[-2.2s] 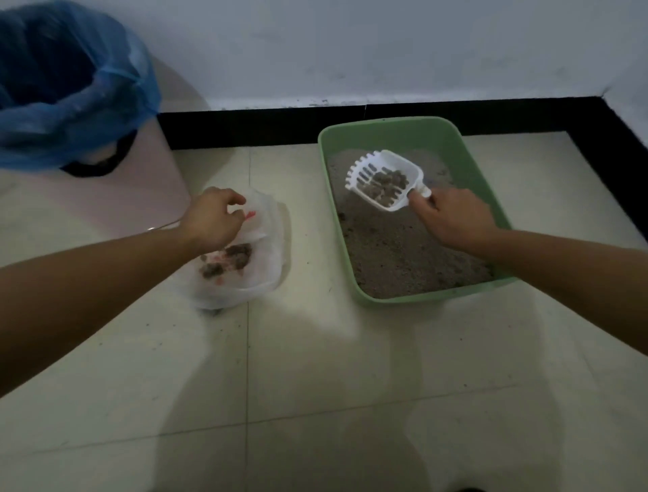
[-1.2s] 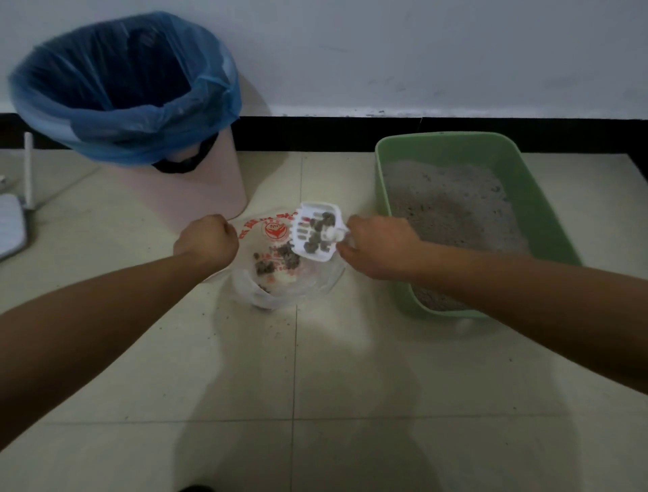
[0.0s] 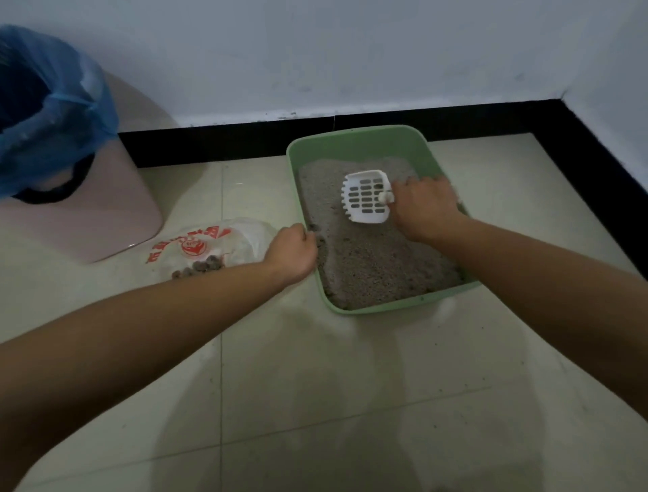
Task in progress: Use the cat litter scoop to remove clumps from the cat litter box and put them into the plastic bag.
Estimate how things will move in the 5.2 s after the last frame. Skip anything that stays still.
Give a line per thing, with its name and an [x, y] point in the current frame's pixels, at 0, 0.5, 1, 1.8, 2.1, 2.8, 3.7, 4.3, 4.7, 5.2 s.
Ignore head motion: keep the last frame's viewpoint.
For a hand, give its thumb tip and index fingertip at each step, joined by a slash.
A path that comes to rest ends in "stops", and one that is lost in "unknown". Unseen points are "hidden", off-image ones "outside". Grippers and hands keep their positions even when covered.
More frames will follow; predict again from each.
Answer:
white slotted litter scoop: [367, 197] [358, 182] [344, 228] [361, 254] [367, 205] [370, 196] [307, 191] [197, 246] [342, 209] [358, 271]
translucent plastic bag with red print: [205, 255] [205, 255] [205, 255] [205, 255] [205, 255] [205, 255] [205, 255] [195, 281] [195, 275] [195, 275]
left hand: [307, 230]/[302, 241] [306, 226]/[311, 235] [305, 227]/[313, 230] [305, 227]/[314, 231] [306, 227]/[313, 240] [307, 226]/[310, 237] [225, 214]/[230, 205] [135, 261]/[137, 236] [274, 206]/[259, 202] [307, 247]/[300, 228]
right hand: [397, 201]/[403, 193] [383, 188]/[384, 168] [363, 227]/[358, 210] [384, 247]/[399, 260] [399, 208]/[406, 228] [402, 203]/[407, 221] [338, 191]/[345, 207] [225, 233]/[230, 227] [357, 195]/[369, 188] [370, 249]/[383, 246]

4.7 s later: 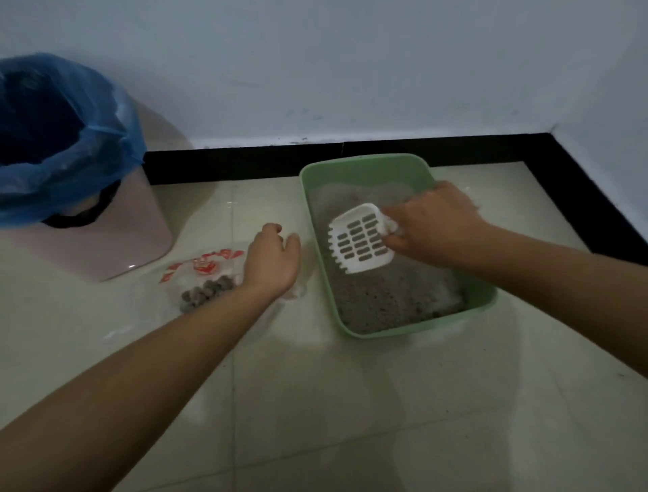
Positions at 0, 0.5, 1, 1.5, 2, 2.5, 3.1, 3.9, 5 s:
white slotted litter scoop: [361, 238] [373, 296] [413, 248] [461, 274] [452, 280] [464, 228] [463, 276] [412, 288] [404, 254]
left hand: [294, 232]/[278, 227] [323, 271]/[315, 252] stops
right hand: [378, 227]/[387, 219] [385, 276]/[396, 272] [428, 242]/[426, 226] [470, 263]/[476, 258] [465, 264]/[481, 264] [454, 264]/[467, 264] [461, 260]/[480, 260] [417, 292]/[404, 284] [434, 259]/[426, 247]

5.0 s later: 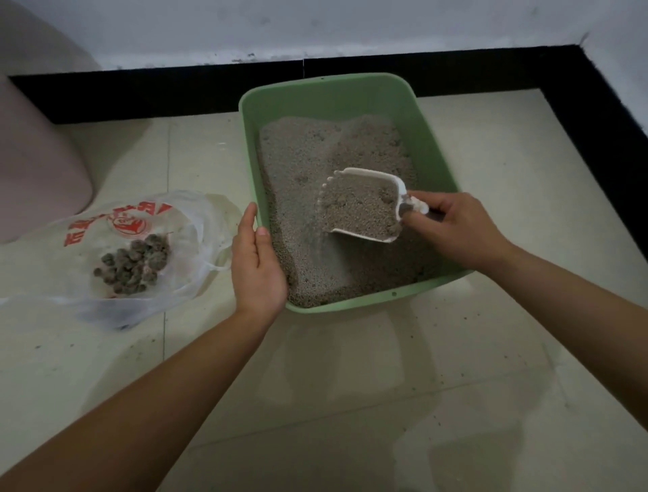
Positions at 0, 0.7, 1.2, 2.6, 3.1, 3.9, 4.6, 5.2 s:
white slotted litter scoop: [364, 205] [366, 205] [353, 215] [112, 229] [346, 184] [425, 246] [363, 261] [339, 222]
translucent plastic bag with red print: [136, 258] [136, 258] [136, 258] [152, 260] [137, 258] stops
left hand: [259, 229]/[250, 205] [258, 229]/[250, 204] [258, 228]/[250, 205] [48, 247]/[40, 217] [226, 195]/[208, 179] [272, 221]/[252, 202] [255, 226]/[252, 213] [249, 231]/[254, 218]
right hand: [402, 212]/[394, 195] [409, 211]/[397, 200] [393, 219]/[382, 208] [181, 232]/[153, 201] [373, 180]/[381, 155] [451, 233]/[427, 225] [363, 264]/[358, 256] [373, 231]/[364, 217]

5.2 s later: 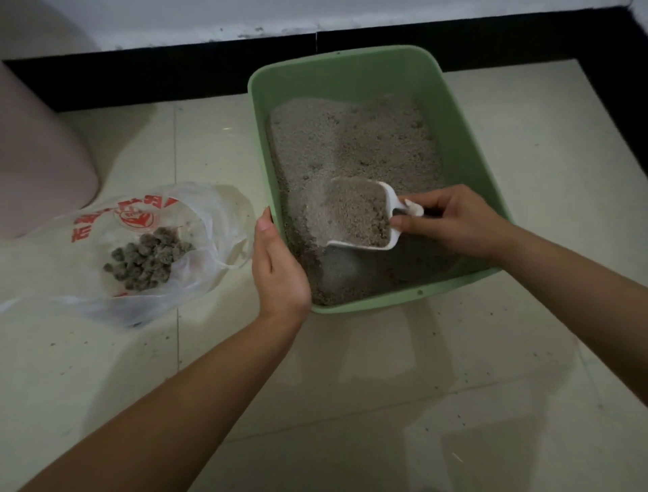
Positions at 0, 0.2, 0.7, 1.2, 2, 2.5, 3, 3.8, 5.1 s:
white slotted litter scoop: [359, 214] [361, 201] [371, 177] [381, 174] [317, 177] [117, 237] [245, 148] [351, 257] [346, 248]
translucent plastic bag with red print: [148, 253] [148, 253] [148, 253] [148, 253] [148, 253] [152, 260] [128, 259] stops
left hand: [263, 225]/[267, 210] [261, 224]/[265, 209] [260, 224]/[265, 210] [266, 223]/[265, 208] [121, 174]/[157, 191] [42, 235]/[33, 211] [90, 198]/[87, 171] [269, 193]/[283, 196] [263, 196]/[272, 188]
right hand: [396, 224]/[387, 208] [403, 212]/[394, 191] [412, 192]/[407, 176] [417, 186]/[417, 169] [350, 184]/[356, 188] [155, 227]/[144, 208] [277, 143]/[282, 105] [368, 249]/[356, 218] [390, 250]/[372, 218]

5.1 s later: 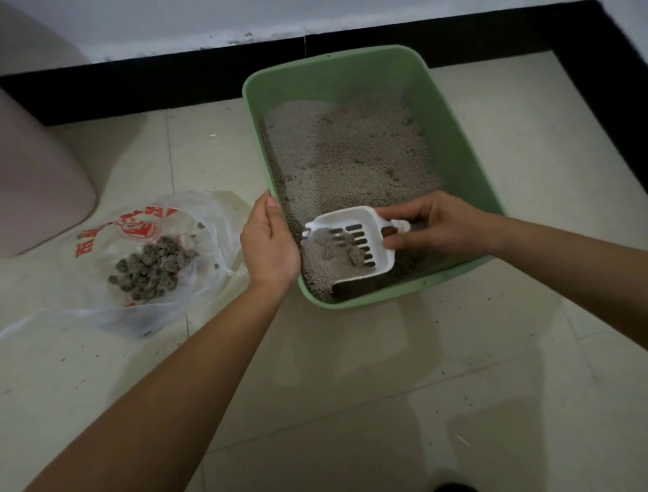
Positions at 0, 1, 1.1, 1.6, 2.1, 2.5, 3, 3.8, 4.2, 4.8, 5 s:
white slotted litter scoop: [350, 244] [357, 177] [345, 180] [158, 240] [184, 208] [381, 117] [402, 138] [334, 162] [359, 217] [352, 175] [361, 149]
left hand: [267, 199]/[274, 191] [231, 200]/[238, 196] [191, 215]/[192, 205] [86, 294]/[72, 260] [101, 273]/[94, 244] [238, 188]/[225, 172] [267, 174]/[257, 155] [258, 174]/[245, 156] stops
right hand: [392, 244]/[373, 214] [399, 192]/[393, 160] [385, 192]/[378, 162] [195, 225]/[162, 197] [213, 196]/[218, 187] [407, 115]/[418, 110] [432, 135]/[434, 118] [341, 170]/[327, 153] [377, 214]/[360, 194] [389, 178]/[378, 151] [399, 151]/[388, 124]

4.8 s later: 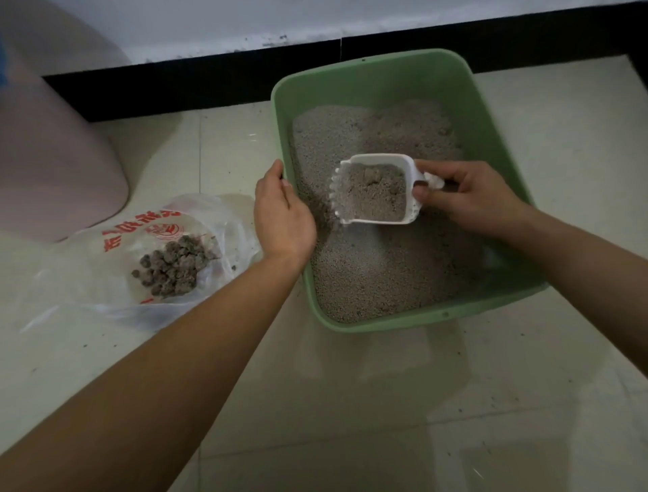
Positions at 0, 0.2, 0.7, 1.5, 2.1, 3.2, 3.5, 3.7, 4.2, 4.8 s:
white slotted litter scoop: [377, 189] [388, 161] [346, 175] [379, 156] [387, 173] [317, 149] [170, 228] [114, 226] [368, 152] [404, 139]
left hand: [279, 182]/[272, 162] [280, 182]/[273, 162] [281, 182]/[273, 162] [278, 181]/[275, 160] [278, 181]/[273, 160] [161, 197]/[186, 171] [70, 273]/[72, 233] [66, 289]/[62, 254] [188, 215]/[181, 188] [299, 225]/[281, 199]
right hand: [416, 194]/[407, 165] [429, 166]/[420, 137] [364, 161]/[362, 158] [424, 169]/[413, 143] [433, 182]/[424, 152] [364, 149]/[357, 120] [196, 216]/[194, 204] [155, 222]/[149, 210] [394, 131]/[412, 130] [438, 149]/[438, 116]

